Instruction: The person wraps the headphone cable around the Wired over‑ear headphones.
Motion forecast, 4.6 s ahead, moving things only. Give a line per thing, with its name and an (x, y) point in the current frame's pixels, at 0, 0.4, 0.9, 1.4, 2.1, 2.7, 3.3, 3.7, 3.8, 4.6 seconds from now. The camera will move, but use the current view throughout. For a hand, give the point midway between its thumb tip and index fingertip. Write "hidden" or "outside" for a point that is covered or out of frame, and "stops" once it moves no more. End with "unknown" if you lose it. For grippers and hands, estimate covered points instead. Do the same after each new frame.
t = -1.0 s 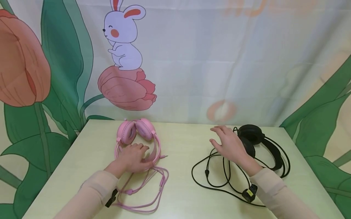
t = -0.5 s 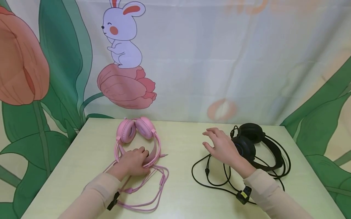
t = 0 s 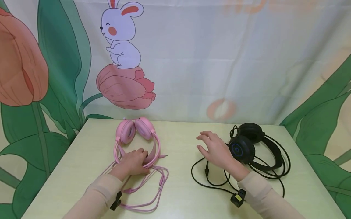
pink wired over-ear headphones: (137, 137) (136, 137) (135, 133) (134, 128) (133, 127) (138, 126) (151, 125) (158, 122) (161, 120) (165, 119)
left hand: (147, 159) (147, 156) (142, 149) (138, 137) (130, 125) (123, 118) (124, 119) (127, 119) (127, 119) (129, 121)
right hand: (191, 139) (191, 140) (191, 141) (190, 142) (189, 143) (187, 145) (185, 145) (182, 143) (181, 141) (181, 144)

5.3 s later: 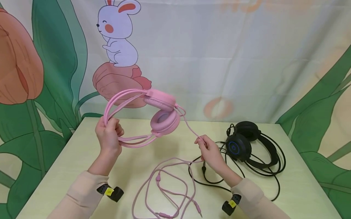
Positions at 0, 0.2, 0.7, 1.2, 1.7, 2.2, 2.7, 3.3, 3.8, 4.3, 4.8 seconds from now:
pink wired over-ear headphones: (151, 117) (150, 120) (152, 121) (152, 122) (150, 120) (157, 124) (163, 126) (166, 127) (169, 130) (169, 135) (165, 140)
left hand: (119, 119) (118, 120) (119, 120) (118, 121) (117, 120) (128, 120) (136, 120) (144, 118) (149, 119) (145, 123) (143, 124)
right hand: (190, 138) (189, 140) (188, 145) (191, 144) (192, 139) (182, 145) (178, 140) (177, 118) (179, 115) (187, 110) (195, 111)

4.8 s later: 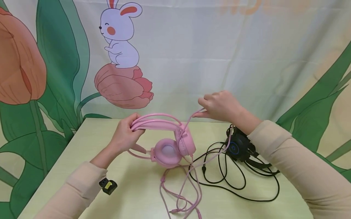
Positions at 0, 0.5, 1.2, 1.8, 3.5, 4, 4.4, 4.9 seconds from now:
pink wired over-ear headphones: (166, 140) (157, 145) (165, 158) (173, 159) (177, 121) (166, 119) (163, 121) (157, 120)
left hand: (144, 124) (139, 128) (141, 136) (142, 136) (138, 121) (130, 120) (129, 121) (126, 118)
right hand: (195, 111) (202, 108) (201, 99) (194, 105) (170, 142) (167, 153) (168, 156) (173, 155)

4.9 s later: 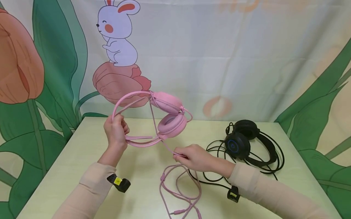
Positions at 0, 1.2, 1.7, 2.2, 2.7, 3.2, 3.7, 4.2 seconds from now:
pink wired over-ear headphones: (156, 119) (149, 120) (145, 119) (148, 124) (156, 132) (159, 135) (163, 143) (166, 151)
left hand: (124, 117) (119, 119) (115, 118) (120, 119) (131, 120) (134, 123) (138, 129) (139, 134)
right hand: (173, 153) (180, 140) (186, 130) (188, 114) (189, 109) (195, 101) (196, 97) (197, 94)

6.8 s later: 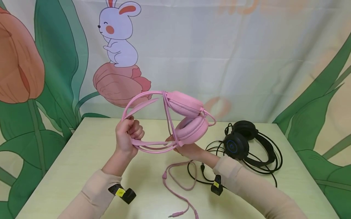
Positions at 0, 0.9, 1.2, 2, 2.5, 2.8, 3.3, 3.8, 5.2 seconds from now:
pink wired over-ear headphones: (173, 121) (162, 120) (154, 119) (150, 127) (146, 129) (149, 131) (156, 132) (158, 136) (176, 154)
left hand: (133, 124) (126, 122) (122, 122) (120, 126) (120, 126) (123, 126) (131, 125) (135, 126) (145, 140)

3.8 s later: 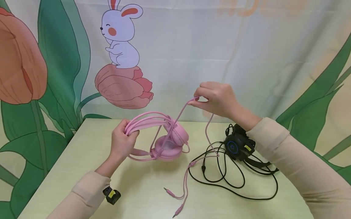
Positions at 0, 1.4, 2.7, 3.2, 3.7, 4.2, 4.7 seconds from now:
pink wired over-ear headphones: (160, 137) (178, 155) (184, 145) (183, 135) (178, 126) (166, 116) (159, 117)
left hand: (137, 127) (147, 140) (144, 138) (143, 133) (140, 127) (130, 121) (126, 121)

